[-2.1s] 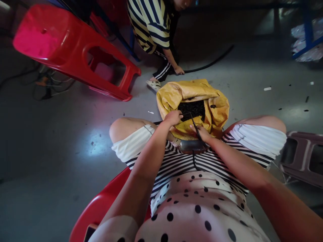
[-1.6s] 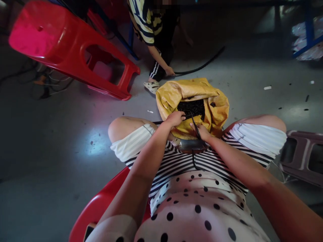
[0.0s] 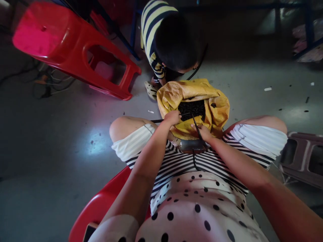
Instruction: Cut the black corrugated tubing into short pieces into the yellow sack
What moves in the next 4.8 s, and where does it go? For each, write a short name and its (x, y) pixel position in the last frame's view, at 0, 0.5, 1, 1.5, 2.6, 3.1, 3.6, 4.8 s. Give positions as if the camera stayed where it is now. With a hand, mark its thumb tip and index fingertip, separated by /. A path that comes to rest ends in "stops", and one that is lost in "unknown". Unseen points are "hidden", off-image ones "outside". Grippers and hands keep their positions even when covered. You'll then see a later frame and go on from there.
black scissors: (197, 128) (196, 128) (196, 128) (196, 130) (196, 129) (195, 129) (195, 130) (200, 120)
left hand: (181, 117)/(180, 117) (184, 119)/(185, 117) (183, 116)/(183, 116) (185, 120)/(186, 119) (188, 118)/(189, 118) (188, 118)/(188, 117) (187, 120)/(188, 119) (185, 117)/(187, 115)

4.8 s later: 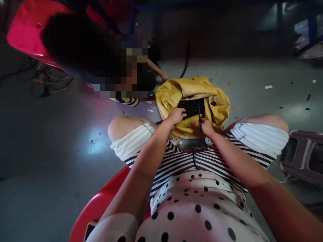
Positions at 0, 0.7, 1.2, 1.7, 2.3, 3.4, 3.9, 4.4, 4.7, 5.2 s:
black scissors: (200, 118) (198, 121) (198, 119) (198, 122) (197, 123) (196, 124) (197, 125) (196, 122) (196, 124) (196, 126)
right hand: (193, 119)/(197, 125) (191, 121)/(196, 124) (191, 120)/(196, 124) (191, 120)/(196, 125) (190, 120)/(196, 127) (189, 122)/(193, 128) (190, 121)/(196, 128) (191, 121)/(195, 128) (190, 122)/(193, 127) (189, 124)/(196, 131)

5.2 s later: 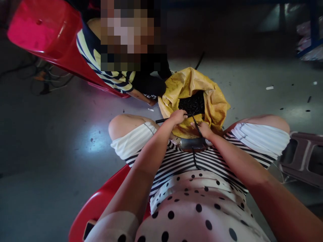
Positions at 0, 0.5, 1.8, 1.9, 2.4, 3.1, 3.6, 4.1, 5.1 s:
black corrugated tube: (168, 120) (171, 117) (183, 113) (183, 113) (186, 116) (188, 115) (185, 117) (186, 113) (185, 112)

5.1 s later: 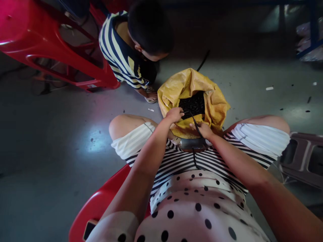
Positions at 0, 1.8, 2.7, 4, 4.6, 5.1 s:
black scissors: (195, 124) (201, 119) (200, 120) (197, 123) stops
black corrugated tube: (185, 112) (192, 117) (187, 106) (187, 113) (190, 115) (187, 109)
left hand: (183, 114)/(184, 113) (190, 119)/(191, 118) (185, 108)/(186, 106) (184, 114)/(186, 112) (186, 117)/(188, 113) (187, 112)/(188, 110)
right hand: (189, 125)/(194, 129) (193, 117)/(195, 124) (192, 118)/(197, 122) (191, 123)/(198, 128) (192, 120)/(198, 125) (190, 121)/(195, 125)

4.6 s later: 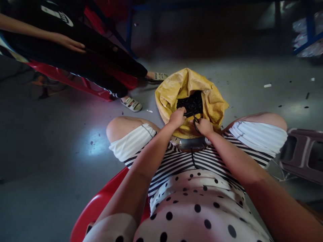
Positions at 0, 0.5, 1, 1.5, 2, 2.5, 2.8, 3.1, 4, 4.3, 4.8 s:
black corrugated tube: (188, 115) (185, 110) (185, 111) (184, 111) (183, 108) (185, 111) (185, 113) (183, 109) (184, 110) stops
left hand: (185, 118)/(186, 113) (185, 112)/(186, 110) (186, 113)/(188, 111) (183, 114)/(184, 112) (181, 111)/(182, 109) (184, 114)/(186, 113) (181, 114)/(182, 113) (181, 111)/(181, 111) (181, 112)/(184, 110) (184, 113)/(186, 112) (184, 113)/(185, 114)

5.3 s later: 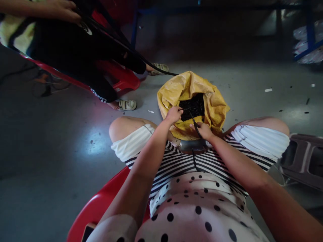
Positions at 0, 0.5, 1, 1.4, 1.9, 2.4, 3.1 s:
left hand: (182, 112)/(184, 111) (185, 114)/(186, 111) (187, 117)/(189, 114) (183, 111)/(185, 108) (188, 110)/(185, 108) (189, 113)/(188, 110) (188, 115)/(187, 113)

